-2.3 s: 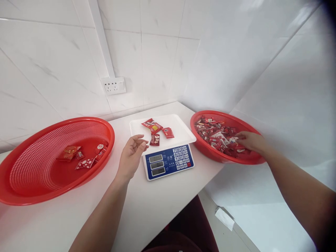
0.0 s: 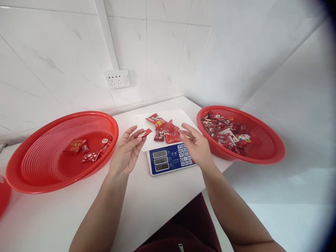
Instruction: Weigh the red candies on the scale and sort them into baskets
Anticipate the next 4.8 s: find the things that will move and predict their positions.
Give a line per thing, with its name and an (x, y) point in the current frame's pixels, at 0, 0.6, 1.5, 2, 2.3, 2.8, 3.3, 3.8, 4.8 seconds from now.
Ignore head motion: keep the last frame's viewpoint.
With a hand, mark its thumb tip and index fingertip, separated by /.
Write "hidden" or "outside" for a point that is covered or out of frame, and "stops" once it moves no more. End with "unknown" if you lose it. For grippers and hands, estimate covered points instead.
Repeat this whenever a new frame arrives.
flat red candy packet: (173, 138) (173, 138) (173, 138) (173, 138) (173, 138) (173, 138) (173, 138) (168, 133) (168, 137)
small red candy with white circle: (145, 134) (140, 141) (154, 136) (207, 159) hidden hidden hidden hidden hidden
left hand: (141, 138)/(137, 127) (136, 128)/(137, 132) (156, 138)/(153, 133) (196, 163)/(194, 154) (176, 141)/(175, 131) (168, 136)/(165, 120) (181, 135)/(175, 123) (177, 136)/(172, 120) (120, 124)/(115, 119)
right hand: (181, 135)/(182, 124) (194, 173)/(190, 170) (191, 173)/(187, 170) (215, 159)/(208, 154) (225, 150)/(219, 139) (188, 177)/(181, 172) (188, 178)/(182, 173) stops

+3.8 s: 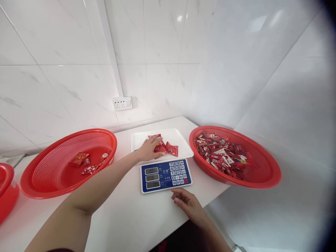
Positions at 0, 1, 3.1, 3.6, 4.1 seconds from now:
red perforated plastic basket: (70, 162) (72, 160) (64, 153) (87, 171) (85, 162)
left hand: (166, 154)/(164, 139) (118, 141)/(116, 137) (96, 159)/(90, 149) (113, 155)/(114, 150) (145, 151)/(148, 148)

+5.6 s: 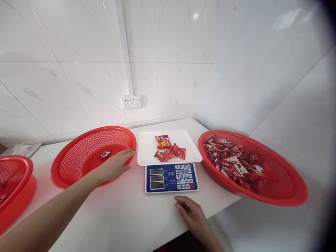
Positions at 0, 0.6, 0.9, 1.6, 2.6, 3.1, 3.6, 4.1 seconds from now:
large red packet with yellow label: (163, 141) (163, 141) (163, 141) (163, 141) (163, 141) (163, 141) (174, 185) (139, 170)
flat red candy packet: (166, 155) (166, 155) (166, 155) (136, 147) hidden hidden hidden hidden
small dark red candy: (158, 155) (158, 149) hidden hidden hidden hidden (114, 155) (114, 155)
left hand: (133, 165)/(138, 153) (152, 153)/(157, 152) (140, 148)/(139, 147) (138, 150)/(140, 145) (143, 146)/(146, 138) (161, 144)/(166, 140) (164, 174)/(168, 173) (139, 173)/(137, 165)
right hand: (178, 204)/(174, 200) (179, 204)/(174, 200) (179, 205)/(174, 200) (179, 205)/(174, 201) (178, 204)/(174, 200) (179, 204)/(175, 200) (184, 194)/(170, 189) (169, 200)/(164, 194)

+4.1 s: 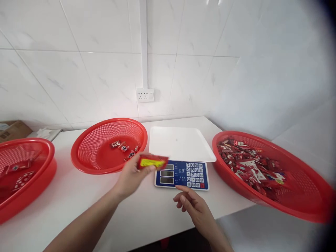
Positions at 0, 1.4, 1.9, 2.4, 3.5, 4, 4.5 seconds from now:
large red packet with yellow label: (152, 162) (121, 154) stops
red packet with gold diamond: hidden hidden hidden (263, 148) (177, 136) stops
long red and white packet: hidden (248, 168) hidden hidden (280, 146) (285, 172) (285, 172)
right hand: (181, 194)/(175, 188) (269, 175)/(259, 169) (237, 172)/(239, 160) (258, 154)/(262, 145) (261, 149)/(281, 136) (251, 170)/(247, 152) (253, 173)/(241, 161)

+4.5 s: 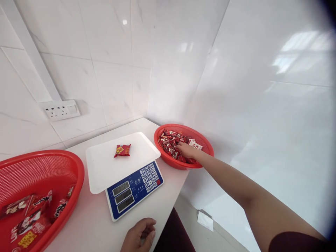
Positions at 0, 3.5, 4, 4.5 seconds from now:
long red and white packet: (195, 145) hidden hidden (176, 132)

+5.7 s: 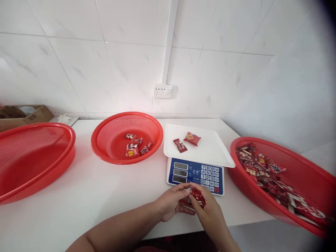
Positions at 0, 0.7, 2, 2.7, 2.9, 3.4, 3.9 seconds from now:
small maroon candy: hidden (198, 208) (187, 143) stops
orange-red candy with yellow lettering: hidden hidden (179, 196) (202, 149) stops
small orange-red candy: hidden hidden hidden (189, 194) (204, 168) (212, 142) (212, 142)
small red and gold candy: hidden hidden hidden (176, 196) (179, 199) (181, 197) (183, 200)
left hand: (192, 191)/(196, 188) (201, 201)/(202, 195) (183, 199)/(181, 190) (184, 198)/(183, 193) (182, 201)/(183, 192) (186, 199)/(184, 198) (185, 198)/(182, 200)
right hand: (191, 194)/(188, 184) (199, 204)/(194, 185) (204, 150)/(213, 136) (190, 197)/(185, 192) (203, 173)/(203, 164) (185, 197)/(181, 194) (186, 199)/(185, 202)

